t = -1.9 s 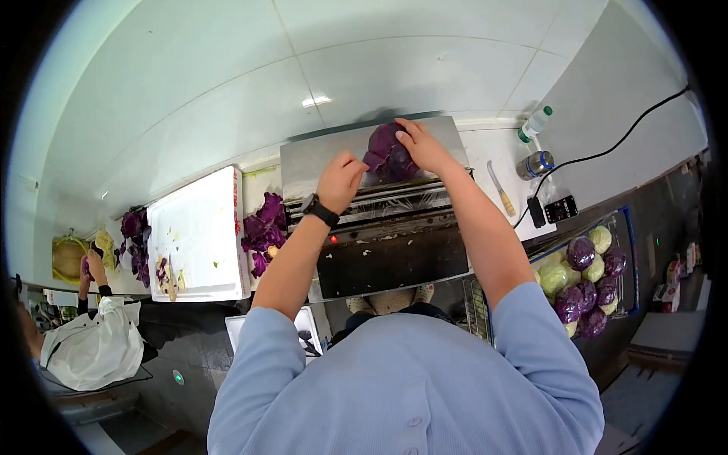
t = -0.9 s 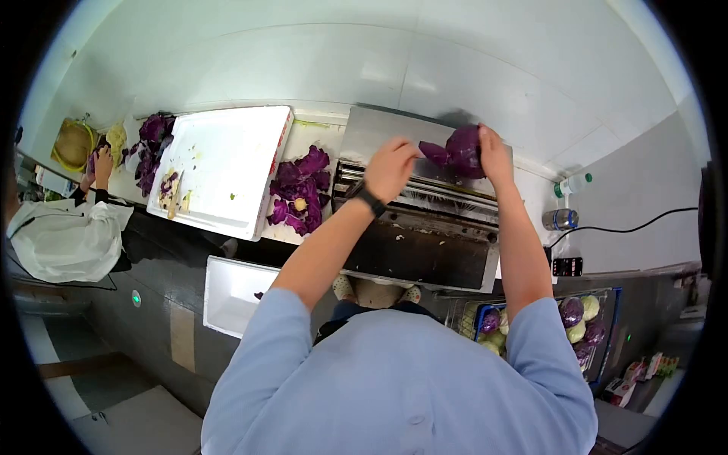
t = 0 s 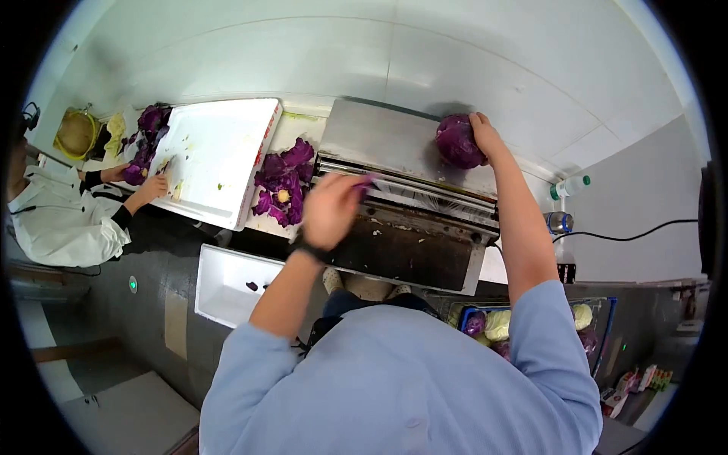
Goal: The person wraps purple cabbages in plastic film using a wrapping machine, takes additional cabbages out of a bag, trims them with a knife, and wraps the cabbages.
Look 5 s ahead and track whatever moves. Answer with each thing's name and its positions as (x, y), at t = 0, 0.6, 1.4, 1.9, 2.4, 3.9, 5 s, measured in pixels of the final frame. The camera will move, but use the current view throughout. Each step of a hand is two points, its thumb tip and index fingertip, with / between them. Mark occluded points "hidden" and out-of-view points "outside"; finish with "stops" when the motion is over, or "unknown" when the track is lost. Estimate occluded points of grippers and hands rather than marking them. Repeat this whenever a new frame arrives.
purple cabbage: (460, 141) (454, 144) (467, 151) (467, 151) (464, 156) (455, 151) (459, 144)
narrow purple cabbage leaf: (364, 184) (271, 310) hidden hidden hidden hidden hidden
broad purple cabbage leaf: hidden hidden hidden hidden (457, 147) (453, 144) (443, 155)
left hand: (354, 191)/(362, 179) (241, 267)/(237, 267) (456, 156)/(468, 127) (455, 158)/(460, 133) (447, 156)/(457, 134) (445, 161)/(459, 134) (428, 140)/(443, 142)
right hand: (471, 114)/(476, 114) (461, 118)/(482, 127) (483, 130)/(478, 127) (483, 131)/(477, 126) (473, 131)/(468, 129) (452, 126)/(448, 125) (466, 118)/(464, 114)

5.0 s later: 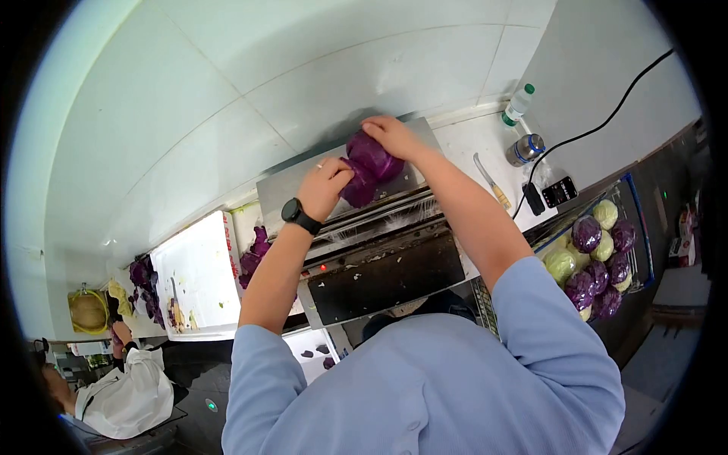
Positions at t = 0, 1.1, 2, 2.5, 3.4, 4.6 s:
purple cabbage: (375, 155) (365, 157) (387, 158) (385, 161) (360, 157) (318, 204)
left hand: (338, 181)/(350, 174) (281, 323)/(266, 308) (391, 179)/(365, 146) (391, 185)/(356, 146) (361, 169)/(328, 149) (267, 229)/(316, 193)
right hand: (364, 127)/(363, 122) (348, 167)/(350, 132) (395, 127)/(400, 144) (407, 143)/(400, 137) (388, 148)/(374, 136) (387, 208)/(380, 183)

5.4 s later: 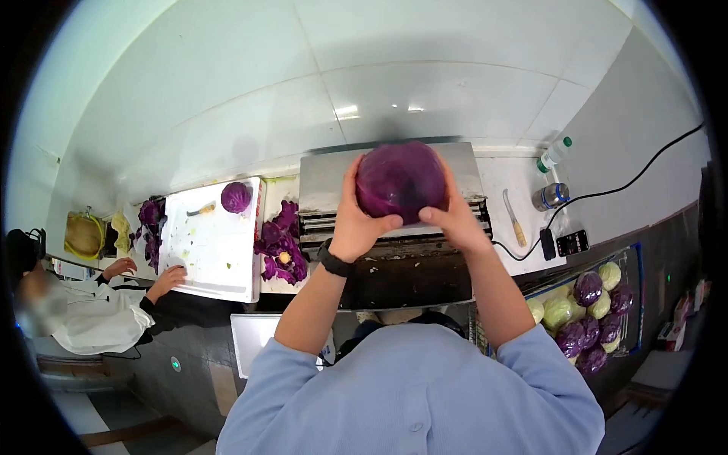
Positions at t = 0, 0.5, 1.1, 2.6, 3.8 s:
purple cabbage: (400, 182) (406, 162) (395, 160) (397, 194) (353, 285)
left hand: (406, 222)/(362, 156) (407, 196)/(379, 158) (376, 167)/(367, 150) (360, 166)/(386, 176) (355, 304)/(326, 268)
right hand: (419, 215)/(438, 147) (411, 193)/(420, 130) (419, 172)/(418, 146) (431, 163)/(427, 215) (360, 315)/(366, 296)

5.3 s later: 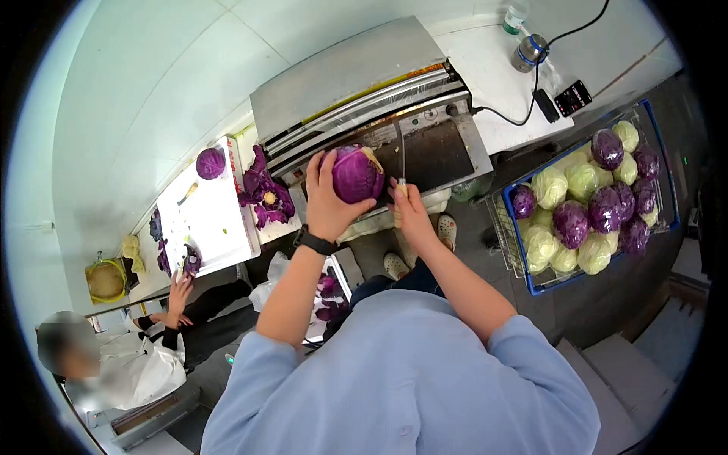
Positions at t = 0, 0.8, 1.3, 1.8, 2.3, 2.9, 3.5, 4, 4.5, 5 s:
purple cabbage: (356, 174) (371, 172) (366, 170) (366, 170) (355, 170) (358, 171) stops
wooden-handled knife: (402, 173) (393, 189) (390, 189) (391, 178) (401, 176) (381, 177) (395, 179) (389, 184) (383, 188) (384, 179)
left hand: (370, 201)/(333, 153) (374, 173)/(355, 145) (369, 174)/(351, 146) (370, 173)/(354, 148) (352, 169)/(337, 147) (362, 176)/(342, 151) (368, 186)/(346, 159) stops
right hand: (397, 189)/(392, 189) (401, 210)/(401, 214) (395, 209)/(399, 212) (390, 194)/(398, 201) (402, 195)/(408, 201) (384, 196)/(395, 201) (396, 196)/(404, 202) (391, 204)/(399, 212) (386, 210)/(396, 215) (385, 200)/(395, 206)

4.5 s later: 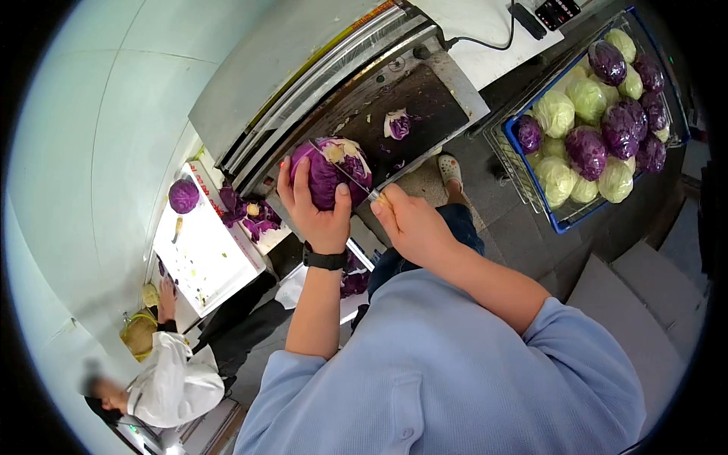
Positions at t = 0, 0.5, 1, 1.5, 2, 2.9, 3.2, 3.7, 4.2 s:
purple cabbage: (330, 173) (328, 176) (331, 176) (335, 174) (331, 178) (316, 192) (308, 197) (314, 230) (286, 310)
wooden-handled knife: (362, 187) (359, 176) (371, 177) (376, 173) (388, 161) outside outside outside hidden
left hand: (344, 182)/(305, 158) (344, 186)/(307, 163) (347, 185)/(310, 161) (347, 187)/(310, 164) (340, 187)/(299, 166) (317, 204)/(279, 192) (297, 210)/(277, 201) (291, 265)/(285, 236) (278, 342)/(269, 306)
right hand: (375, 207)/(389, 206) (370, 194)/(385, 194) (378, 192)/(392, 193) (384, 187)/(399, 189) (393, 175)/(409, 177) (457, 7)/outside outside (409, 146)/(385, 139) (364, 125)/(354, 118)

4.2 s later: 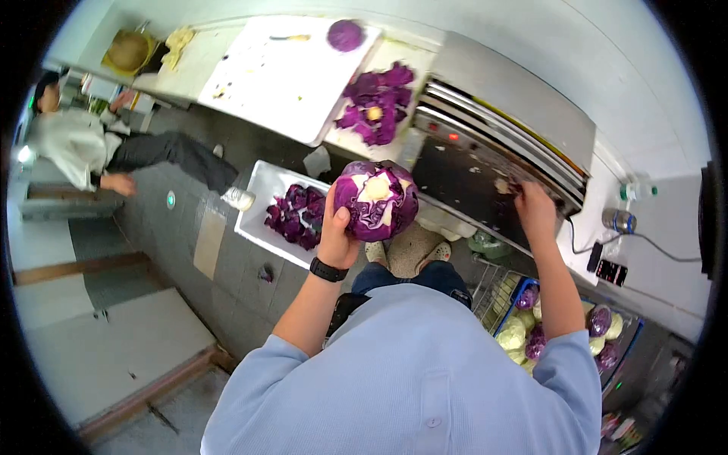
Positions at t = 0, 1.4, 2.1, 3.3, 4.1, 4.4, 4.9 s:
purple cabbage: (375, 200) (252, 243) (247, 244) (251, 265) (255, 263) (285, 244) (442, 228)
left hand: (343, 210)/(347, 177) (220, 257)/(239, 234) (220, 261)/(235, 238) (221, 264)/(244, 240) (216, 272)/(243, 245) (236, 244)/(280, 222) (381, 184)/(441, 193)
right hand: (523, 195)/(524, 186) (483, 178)/(485, 170) (309, 190)/(307, 186) (533, 206)/(538, 204) (305, 235)/(306, 223) (323, 277)/(295, 230) (451, 282)/(494, 209)

